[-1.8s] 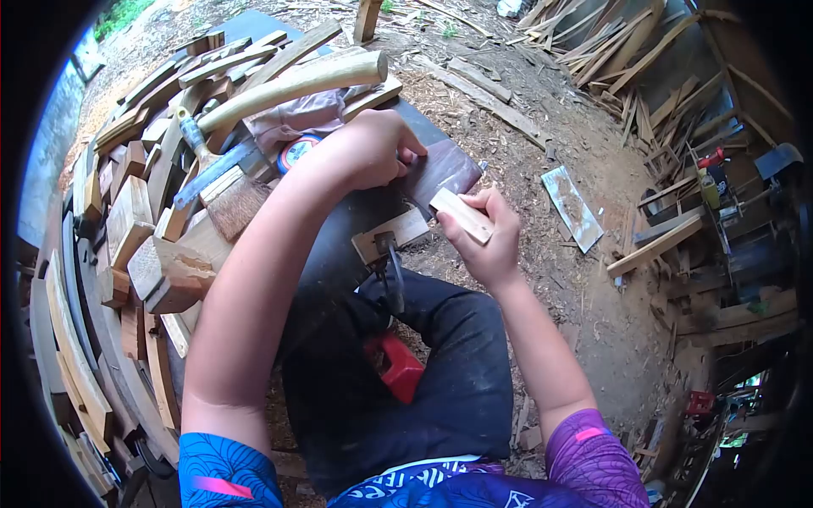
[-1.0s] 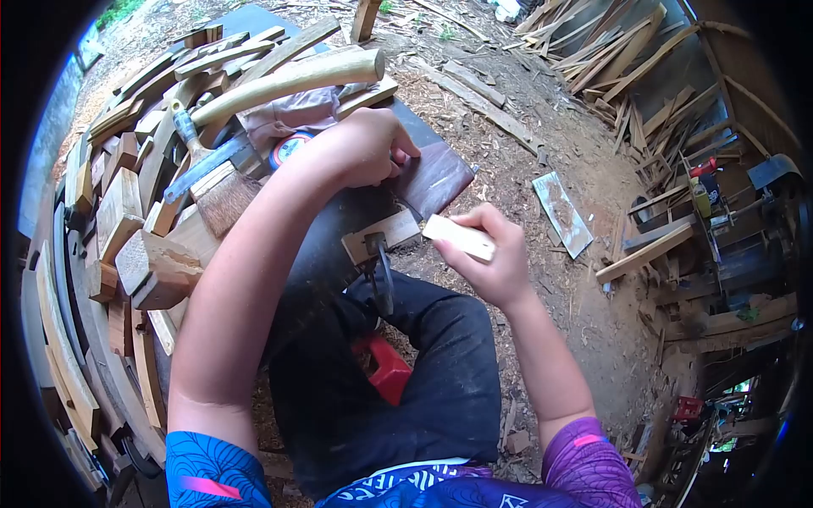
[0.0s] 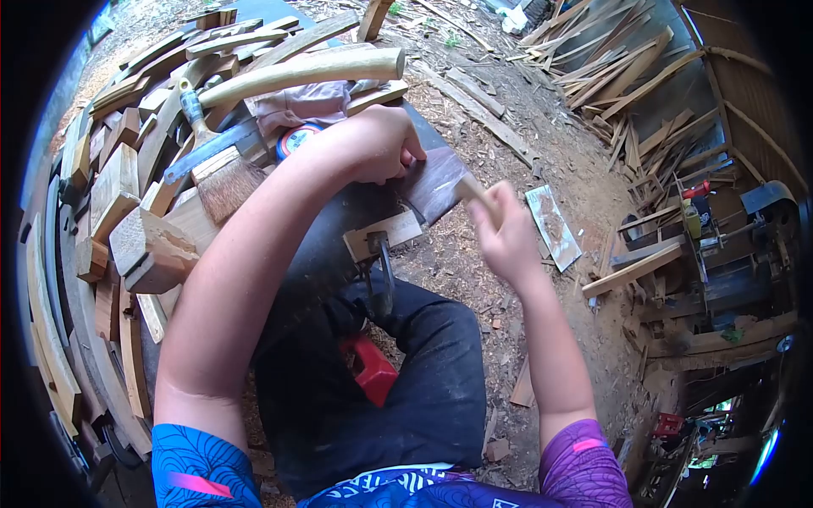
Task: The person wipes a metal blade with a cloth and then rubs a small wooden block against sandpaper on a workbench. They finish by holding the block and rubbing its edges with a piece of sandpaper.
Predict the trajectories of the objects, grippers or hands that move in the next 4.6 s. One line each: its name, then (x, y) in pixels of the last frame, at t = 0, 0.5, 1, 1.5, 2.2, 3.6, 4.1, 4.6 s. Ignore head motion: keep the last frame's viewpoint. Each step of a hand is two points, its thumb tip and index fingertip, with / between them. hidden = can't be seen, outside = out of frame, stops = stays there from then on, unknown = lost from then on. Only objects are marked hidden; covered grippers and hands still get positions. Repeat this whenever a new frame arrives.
small pale wooden block: (478, 199) (459, 205) (456, 204) (461, 201) (466, 195) hidden hidden hidden
right hand: (472, 205)/(481, 206) (460, 223)/(452, 192) (457, 225)/(444, 196) (462, 222)/(450, 198) (469, 210)/(462, 178) (386, 198)/(404, 168) (372, 202)/(377, 173) (399, 166)/(410, 150)

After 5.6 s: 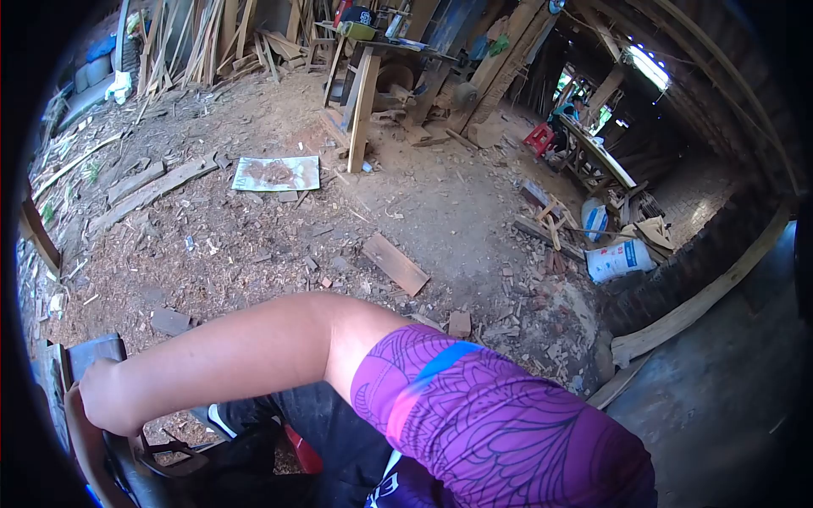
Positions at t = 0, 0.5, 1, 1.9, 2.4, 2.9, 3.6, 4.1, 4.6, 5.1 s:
small pale wooden block: hidden hidden (124, 386) (106, 358) (93, 341) (98, 356) (98, 384) (89, 324) (94, 316) (102, 334)
right hand: (127, 424)/(117, 408) (103, 355)/(102, 347) (126, 394)/(123, 385) (102, 358)/(89, 339) (103, 371)/(91, 350) (105, 384)/(100, 363) (112, 413)/(107, 389) (103, 365)/(101, 344) (98, 350)/(102, 327) (111, 365)/(109, 345)

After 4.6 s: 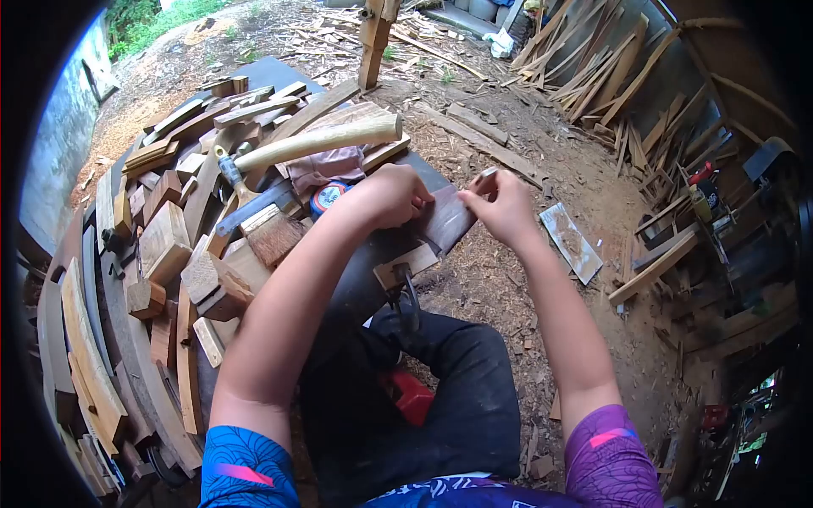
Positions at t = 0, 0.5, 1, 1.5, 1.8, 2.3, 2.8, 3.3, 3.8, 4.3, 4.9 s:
small pale wooden block: (483, 183) (476, 198) (448, 194) (437, 202) (440, 193) (440, 193) (446, 191) (466, 176) (484, 192) (492, 234) (451, 190)
right hand: (457, 196)/(474, 194) (454, 215)/(467, 207) (434, 209)/(447, 199) (421, 224)/(438, 215) (426, 205)/(445, 201) (424, 208)/(441, 201) (429, 209)/(446, 198) (447, 195)/(463, 189) (467, 206)/(481, 201) (492, 246)/(489, 214) (452, 190)/(460, 174)

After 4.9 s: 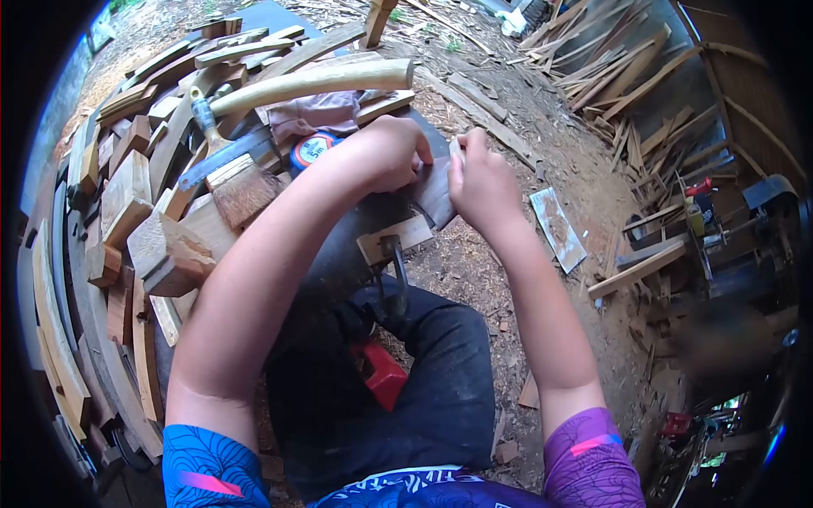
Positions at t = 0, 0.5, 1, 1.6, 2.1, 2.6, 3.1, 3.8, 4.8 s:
small pale wooden block: (456, 157) (442, 173) (452, 149) (459, 155) (458, 193) (453, 197) (452, 190) (441, 156) (434, 161)
left hand: (408, 184)/(428, 166) (399, 174)/(425, 164) (408, 182)/(424, 164) (405, 180)/(425, 164) (405, 183)/(422, 164) (403, 182)/(419, 160) (406, 181)/(400, 163) (407, 184)/(392, 171) (406, 181)/(398, 165)
right hand: (457, 158)/(468, 141) (443, 173)/(455, 157) (446, 157)/(463, 142) (460, 165)/(463, 159) (451, 206)/(451, 194) (441, 203)/(444, 193) (440, 195)/(442, 186) (433, 164)/(435, 158) (427, 170)/(431, 162)

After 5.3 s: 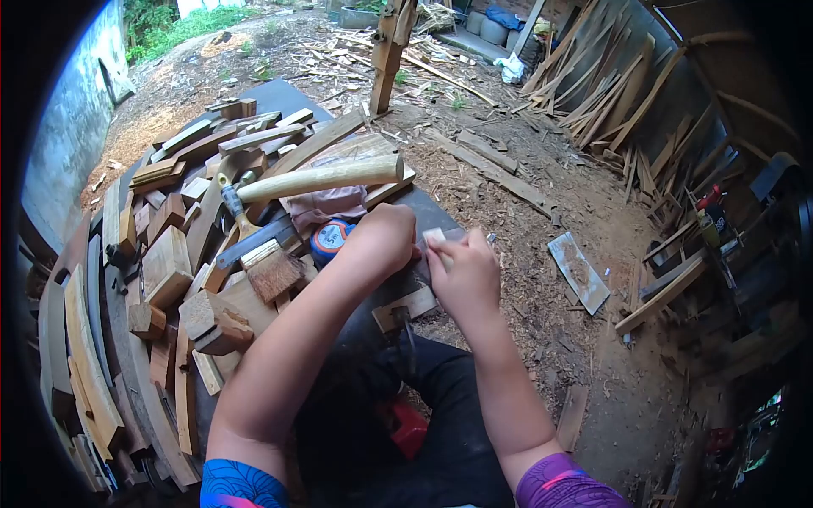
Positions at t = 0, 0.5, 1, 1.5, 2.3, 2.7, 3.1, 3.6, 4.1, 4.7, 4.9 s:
small pale wooden block: (437, 243) (442, 243) (441, 245) (457, 269) (457, 222) (456, 223) (449, 244) (444, 232) (437, 223) (446, 246) (447, 249)
right hand: (433, 255)/(435, 248) (437, 255)/(438, 245) (435, 257)/(436, 245) (450, 282)/(449, 269) (454, 229)/(457, 222) (451, 229)/(454, 221) (443, 255)/(445, 244) (438, 245)/(438, 235) (435, 235)/(437, 226) (445, 256)/(446, 246) (444, 260)/(444, 250)

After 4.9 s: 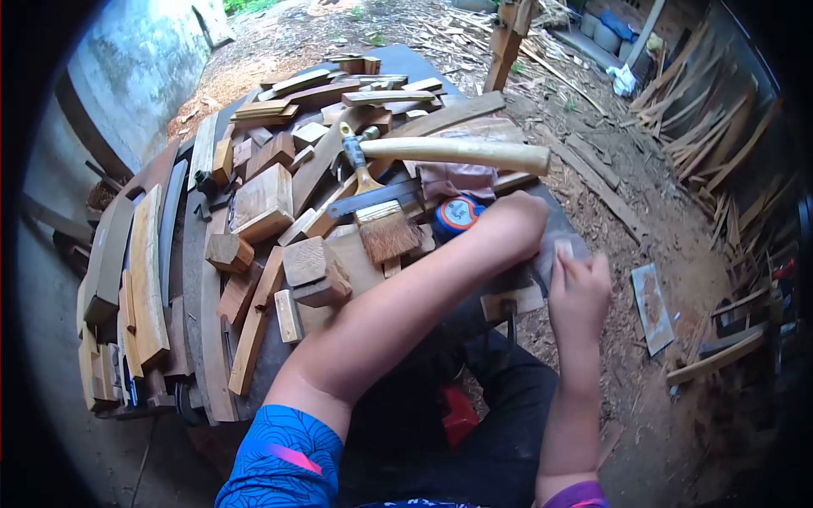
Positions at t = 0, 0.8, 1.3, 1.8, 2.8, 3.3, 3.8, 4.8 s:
small pale wooden block: (564, 254) (569, 268) (565, 251) (557, 253) (559, 263) (560, 261) (564, 261) (563, 276)
right hand: (559, 264)/(561, 253) (570, 268)/(575, 259) (558, 258)/(560, 252) (552, 261)/(553, 257) (554, 273)/(556, 266) (554, 272)/(556, 265) (558, 273)/(560, 266) (554, 282)/(557, 274)

